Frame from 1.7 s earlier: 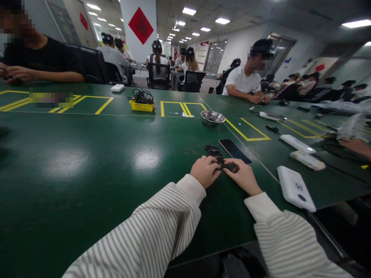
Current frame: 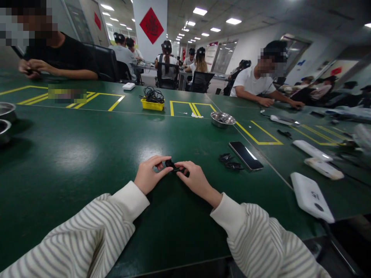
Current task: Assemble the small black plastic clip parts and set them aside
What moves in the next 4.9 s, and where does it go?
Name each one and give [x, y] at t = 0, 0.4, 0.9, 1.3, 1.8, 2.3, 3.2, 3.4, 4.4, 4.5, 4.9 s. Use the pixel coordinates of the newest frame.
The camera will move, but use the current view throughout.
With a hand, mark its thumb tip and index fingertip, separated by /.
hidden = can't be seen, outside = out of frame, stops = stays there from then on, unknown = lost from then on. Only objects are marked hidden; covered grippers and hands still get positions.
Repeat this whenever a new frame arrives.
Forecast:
black plastic clip assembly: [174, 167] [171, 171] [173, 183] [169, 184] [168, 184] [168, 186] [173, 184] stops
left hand: [172, 168]/[171, 159] [167, 173]/[165, 164] [168, 186]/[168, 176] [169, 190]/[172, 179] [170, 190]/[173, 179] [168, 192]/[176, 180] stops
right hand: [178, 173]/[174, 165] [181, 174]/[179, 171] [199, 178]/[198, 179] [179, 179]/[178, 180] [173, 185]/[172, 186] [174, 185]/[172, 186] [178, 176]/[178, 177] [179, 171]/[179, 171] [194, 170]/[195, 172] [194, 170]/[194, 170] [197, 176]/[197, 177]

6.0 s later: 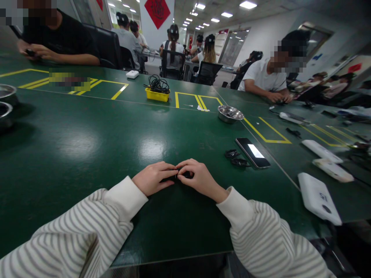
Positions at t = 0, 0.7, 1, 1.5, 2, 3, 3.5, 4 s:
black plastic clip assembly: [179, 176] [179, 176] [179, 176] [180, 174] [178, 173] [177, 173] [178, 173] [173, 169]
left hand: [173, 181]/[180, 174] [173, 182]/[180, 174] [174, 182]/[180, 174] [172, 180]/[177, 173] [172, 179]/[177, 171] [172, 180]/[177, 172] [172, 179]/[178, 172] [167, 174]/[172, 168]
right hand: [180, 177]/[179, 179] [179, 176]/[179, 178] [179, 177]/[179, 178] [191, 170]/[189, 169] [192, 182]/[191, 182] [182, 174]/[180, 176] [181, 175]/[179, 175] [176, 174]/[173, 171]

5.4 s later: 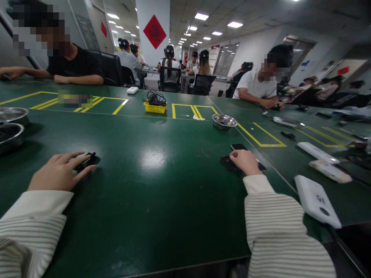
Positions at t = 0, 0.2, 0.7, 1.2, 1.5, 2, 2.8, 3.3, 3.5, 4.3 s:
black plastic clip assembly: [226, 161] [216, 162] [173, 176] [174, 170] [173, 169] [167, 170] [170, 189] stops
left hand: [94, 164]/[91, 156] [124, 171]/[124, 163] [171, 182]/[174, 172] [170, 171]/[171, 161] [170, 171]/[172, 162] [165, 171]/[163, 164] [169, 197]/[174, 185] [169, 196]/[173, 185] [169, 195]/[174, 184] [169, 194]/[177, 187]
right hand: [232, 156]/[230, 156] [219, 158]/[219, 158] [180, 171]/[184, 170] [174, 181]/[174, 172] [178, 180]/[178, 170] [178, 195]/[177, 194] [175, 190]/[174, 190] stops

